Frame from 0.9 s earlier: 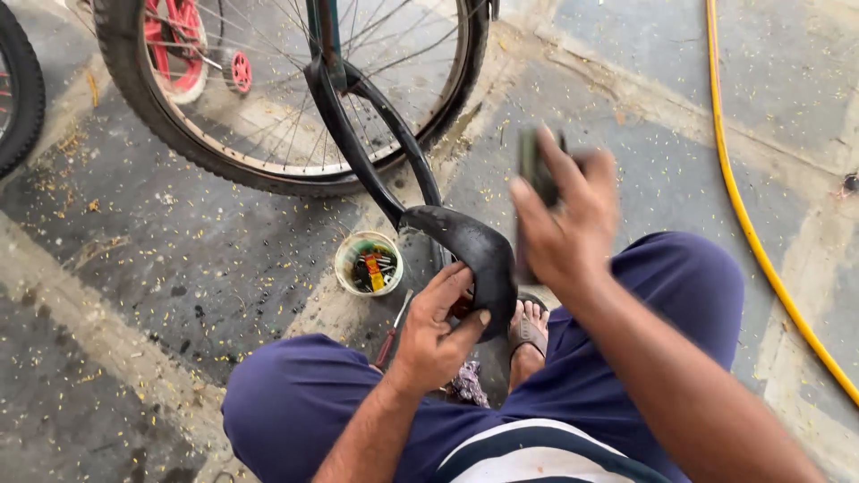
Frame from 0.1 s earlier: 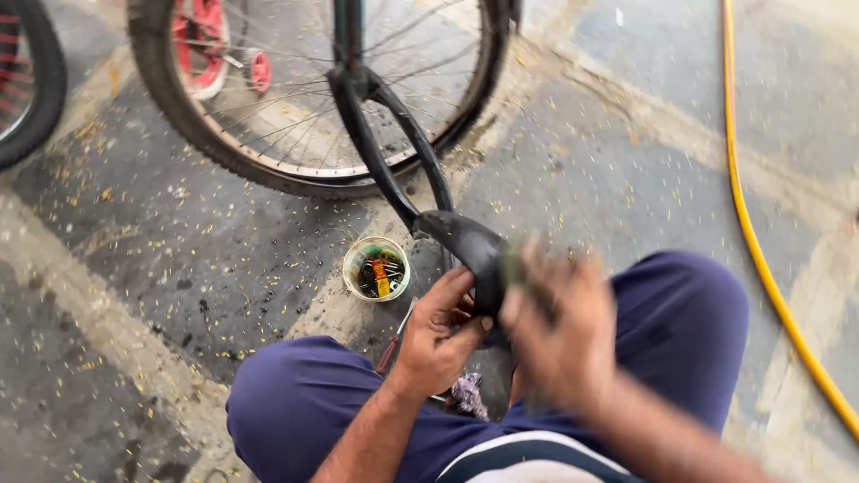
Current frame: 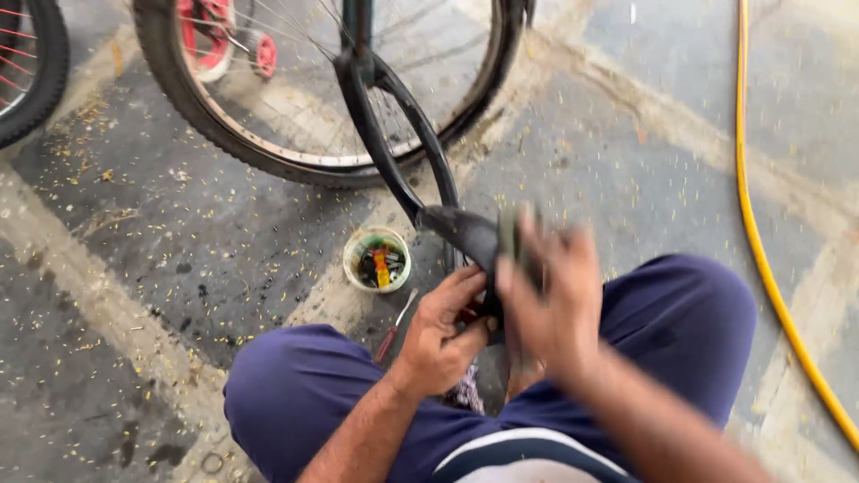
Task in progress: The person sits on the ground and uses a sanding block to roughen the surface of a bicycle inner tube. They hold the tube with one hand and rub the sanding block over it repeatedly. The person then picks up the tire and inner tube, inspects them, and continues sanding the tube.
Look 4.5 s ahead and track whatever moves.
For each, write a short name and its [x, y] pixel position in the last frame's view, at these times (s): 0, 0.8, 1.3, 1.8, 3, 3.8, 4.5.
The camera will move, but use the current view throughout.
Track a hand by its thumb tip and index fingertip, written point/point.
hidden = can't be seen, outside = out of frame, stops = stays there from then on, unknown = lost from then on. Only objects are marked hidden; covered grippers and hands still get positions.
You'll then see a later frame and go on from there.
green and brown sanding block: [521, 275] [534, 214] [529, 313] [518, 252] [549, 235] [506, 329] [504, 322]
right hand: [511, 253]/[530, 202] [522, 228]/[545, 182] [521, 258]/[530, 219] [511, 247]/[530, 209] [523, 242]/[547, 201] [512, 265]/[526, 231] [518, 248]/[530, 221]

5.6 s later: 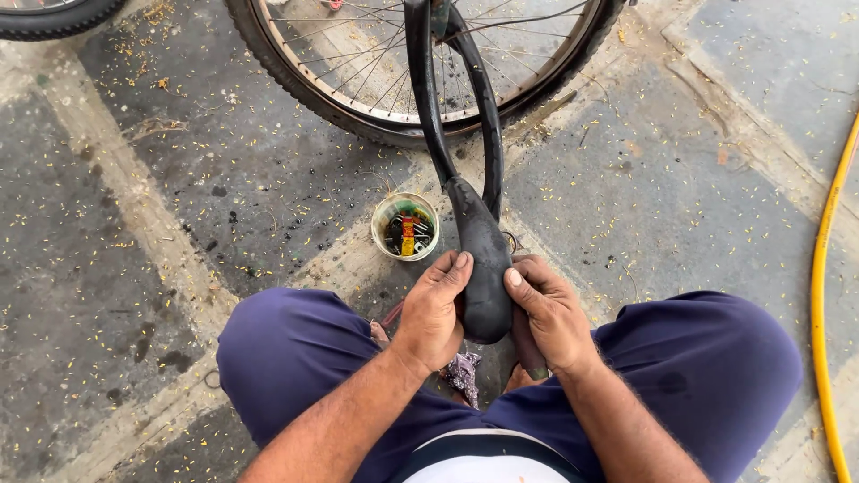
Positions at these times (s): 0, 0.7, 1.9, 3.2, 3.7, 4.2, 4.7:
black rubber inner tube: [470, 215] [470, 215] [470, 215] [501, 212] [502, 208] [523, 224] [538, 237]
green and brown sanding block: [529, 325] [528, 326] [525, 319] [574, 259] [628, 279] [649, 312] [691, 283]
left hand: [461, 258]/[471, 260] [462, 258]/[477, 261] [466, 257]/[476, 262] [521, 310]/[535, 293] [518, 296]/[528, 265] [557, 309]/[582, 286] [573, 348]/[573, 312]
right hand: [511, 275]/[498, 281] [510, 276]/[498, 280] [512, 271]/[506, 271] [565, 253]/[615, 208] [616, 265]/[650, 231] [600, 316]/[629, 296] [650, 312]/[667, 283]

